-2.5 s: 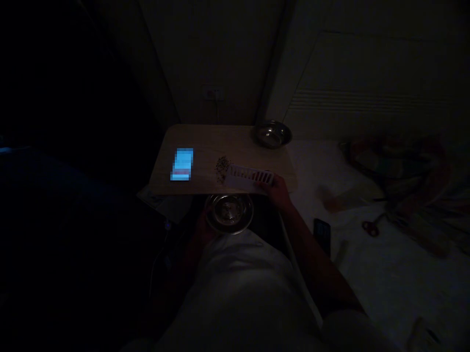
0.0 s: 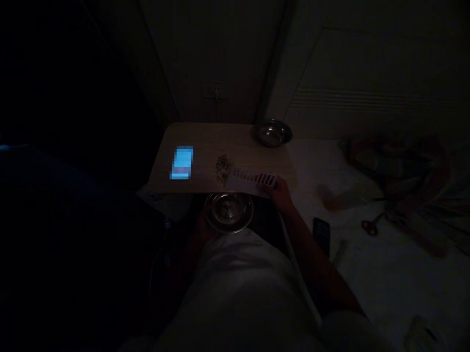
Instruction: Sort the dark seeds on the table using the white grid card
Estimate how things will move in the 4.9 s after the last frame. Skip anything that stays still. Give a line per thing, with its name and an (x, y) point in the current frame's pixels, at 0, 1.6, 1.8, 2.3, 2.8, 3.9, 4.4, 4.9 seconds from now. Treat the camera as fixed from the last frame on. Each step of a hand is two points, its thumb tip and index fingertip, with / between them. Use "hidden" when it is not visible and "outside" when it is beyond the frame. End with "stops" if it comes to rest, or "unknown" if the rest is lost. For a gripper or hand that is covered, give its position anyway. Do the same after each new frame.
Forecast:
white grid card: (251, 181) (252, 172) (249, 173) (247, 173) (243, 173) (240, 176) (236, 180) (239, 183)
left hand: (212, 205)/(218, 202) (212, 205)/(217, 201) (212, 205)/(217, 201) (212, 206)/(216, 201) (212, 206)/(217, 201) (203, 205)/(209, 201) (206, 207)/(205, 199) (200, 203)/(205, 196)
right hand: (259, 185)/(260, 180) (259, 177)/(260, 170) (257, 178)/(257, 171) (254, 179)/(254, 173) (250, 178)/(250, 172) (249, 181)/(249, 176) (246, 185)/(246, 179) (248, 187)/(248, 182)

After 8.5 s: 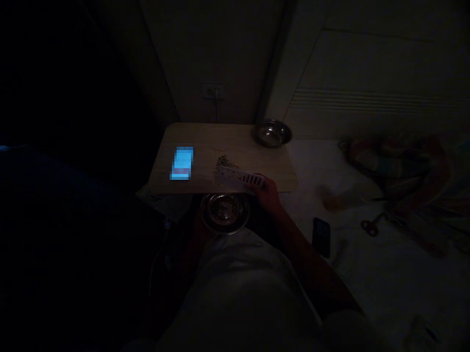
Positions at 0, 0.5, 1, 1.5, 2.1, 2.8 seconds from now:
white grid card: (239, 180) (238, 184) (250, 175) (251, 175) (245, 176) (242, 179)
right hand: (248, 185)/(248, 180) (248, 187)/(245, 181) (256, 181)/(256, 175) (257, 180)/(257, 174) (252, 181)/(251, 176) (251, 184)/(250, 178)

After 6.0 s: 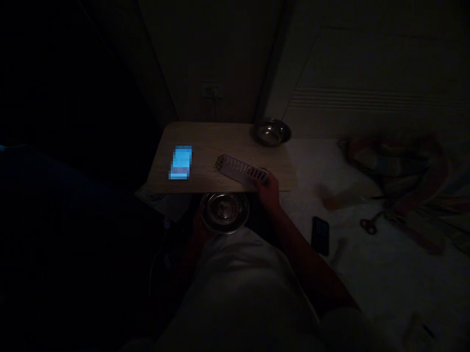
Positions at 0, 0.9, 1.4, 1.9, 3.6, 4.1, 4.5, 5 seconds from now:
white grid card: (243, 172) (252, 171) (248, 173) (243, 175) (251, 160) (236, 145) (228, 155) (230, 164)
pile of dark seeds: (220, 162) (223, 164) (221, 164) (220, 164) (226, 168) (226, 168) (228, 168) (230, 172)
right hand: (252, 178)/(252, 173) (258, 176)/(259, 171) (255, 178)/(256, 172) (252, 179)/(250, 173) (258, 169)/(260, 163) (243, 147)/(242, 144) (231, 155)/(230, 154) (235, 164)/(234, 163)

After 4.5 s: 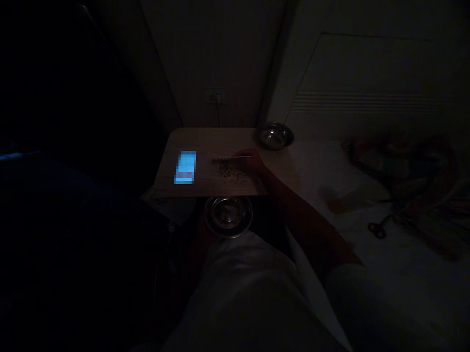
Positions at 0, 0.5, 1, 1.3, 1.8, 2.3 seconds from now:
white grid card: (231, 158) (234, 168) (237, 170) (238, 161) (236, 170) (241, 177)
pile of dark seeds: (231, 172) (233, 176) (232, 178) (231, 176) (222, 179) (219, 173)
right hand: (235, 159)/(233, 158) (239, 168)/(237, 167) (242, 170)/(240, 169) (245, 163)/(244, 161) (242, 173)/(242, 165) (246, 178)/(246, 172)

